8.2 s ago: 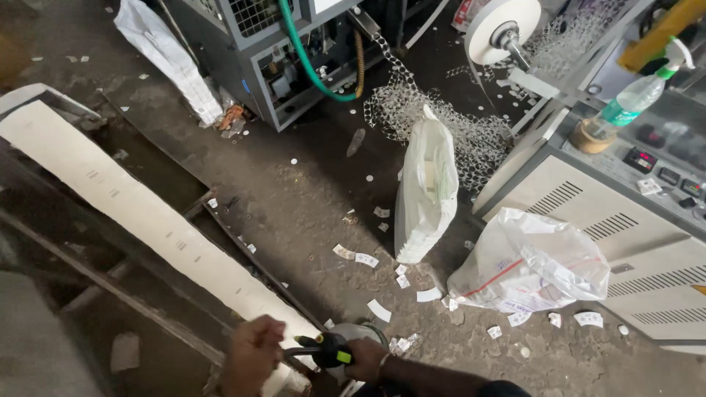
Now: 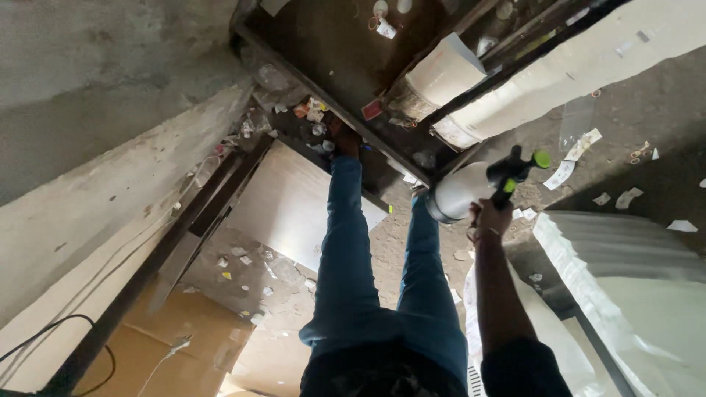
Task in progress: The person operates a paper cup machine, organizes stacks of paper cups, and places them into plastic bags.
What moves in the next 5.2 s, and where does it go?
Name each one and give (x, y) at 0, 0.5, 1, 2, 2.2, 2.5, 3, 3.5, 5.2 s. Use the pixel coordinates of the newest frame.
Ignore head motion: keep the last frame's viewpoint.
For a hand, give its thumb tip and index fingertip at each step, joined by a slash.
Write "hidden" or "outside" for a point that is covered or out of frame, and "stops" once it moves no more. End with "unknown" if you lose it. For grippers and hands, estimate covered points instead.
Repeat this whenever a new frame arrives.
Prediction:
pump spray bottle with black and green top: (472, 187) (677, 92) (427, 67) outside outside outside stops
stack of printed paper cup blanks: (447, 68) (447, 68) (447, 68) (447, 68) (447, 68) (447, 68) (447, 68) outside hidden
right hand: (484, 198)/(498, 194) outside (442, 107)/(452, 95) (500, 48)/outside (495, 43)/outside (481, 36)/outside (490, 11)/outside (488, 14)/outside unknown

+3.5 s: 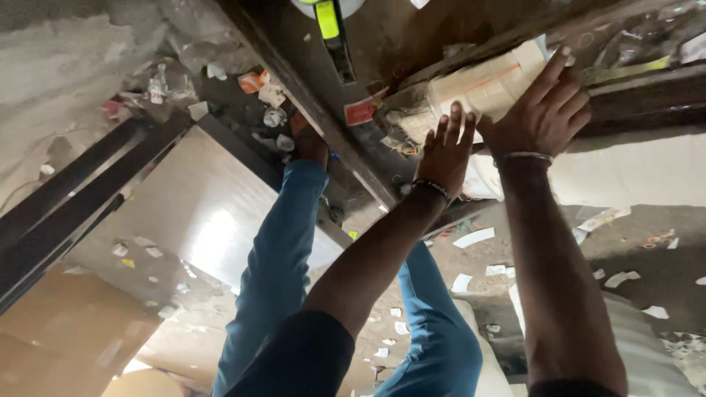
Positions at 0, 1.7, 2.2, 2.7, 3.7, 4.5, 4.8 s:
stack of printed paper cup blanks: (510, 83) hidden outside outside outside outside outside
left hand: (457, 154)/(469, 115) outside outside outside outside outside outside

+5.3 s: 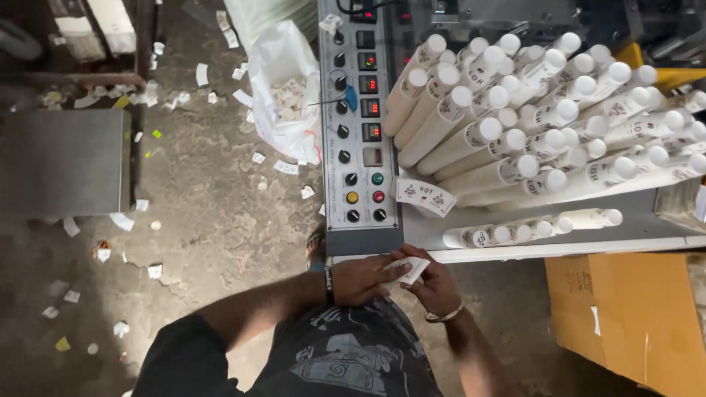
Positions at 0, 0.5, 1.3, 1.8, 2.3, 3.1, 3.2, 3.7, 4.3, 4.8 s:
small bundle of printed paper cup blanks: (406, 270) (383, 277) (348, 233) stops
left hand: (388, 293)/(412, 264) (377, 302)/(371, 245) (413, 184)/(433, 161) (394, 309)/(410, 270) (391, 287)/(386, 273) (413, 202)/(422, 183) (408, 232)/(420, 201) (387, 298)/(387, 247) (384, 226)/(398, 189) (412, 262)/(425, 224)
right hand: (406, 280)/(413, 243) (377, 281)/(371, 260) (373, 255)/(379, 225) (398, 288)/(399, 255) (379, 265)/(379, 258) (411, 250)/(416, 230) (423, 252)/(433, 229) (397, 266)/(393, 264) (350, 276)/(349, 240) (423, 249)/(430, 223)

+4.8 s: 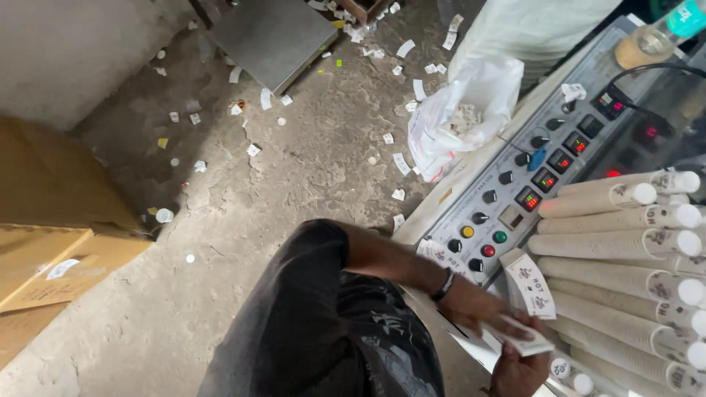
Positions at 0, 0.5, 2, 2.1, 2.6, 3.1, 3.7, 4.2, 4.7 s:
small bundle of printed paper cup blanks: (443, 258) (443, 258) (443, 258) (443, 258) (466, 266) (455, 259) (455, 259) (472, 262) (462, 263)
left hand: (483, 335)/(532, 319) (452, 342)/(479, 309) (448, 356)/(495, 325) (455, 351)/(491, 299) (446, 268)/(466, 249) (514, 279)/(551, 274) (448, 334)/(478, 284) (446, 259)/(466, 246) (536, 281)/(568, 278)
right hand: (514, 338)/(536, 322) (479, 321)/(483, 308) (483, 336)/(489, 321) (483, 332)/(489, 319) (445, 289)/(487, 261) (476, 309)/(492, 292) (475, 312)/(481, 295) (457, 284)/(497, 263) (469, 307)/(492, 290)

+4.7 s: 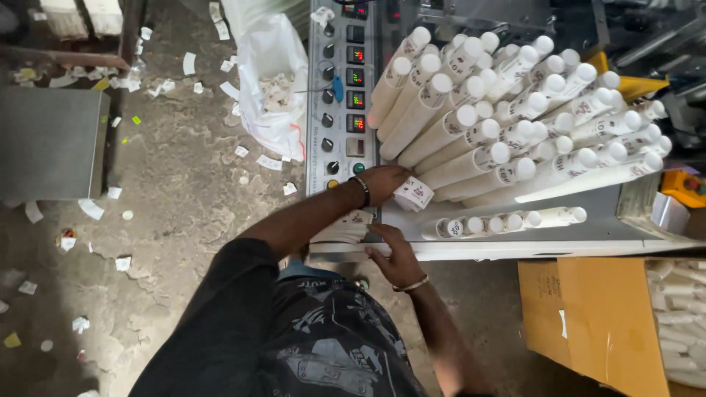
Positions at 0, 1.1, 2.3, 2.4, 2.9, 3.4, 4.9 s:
small bundle of printed paper cup blanks: (344, 228) (344, 228) (344, 228) (344, 228) (344, 228) (343, 227) (391, 268)
left hand: (395, 190)/(410, 170) (366, 254)/(357, 237) (371, 254)/(390, 217) (370, 275)/(391, 235) (368, 275)/(367, 264) (329, 240)/(336, 209) (367, 262)/(381, 211)
right hand: (366, 254)/(368, 227) (363, 242)/(367, 203) (390, 245)/(394, 219) (384, 252)/(383, 226) (365, 249)/(360, 241) (348, 266)/(352, 229) (391, 260)/(374, 252)

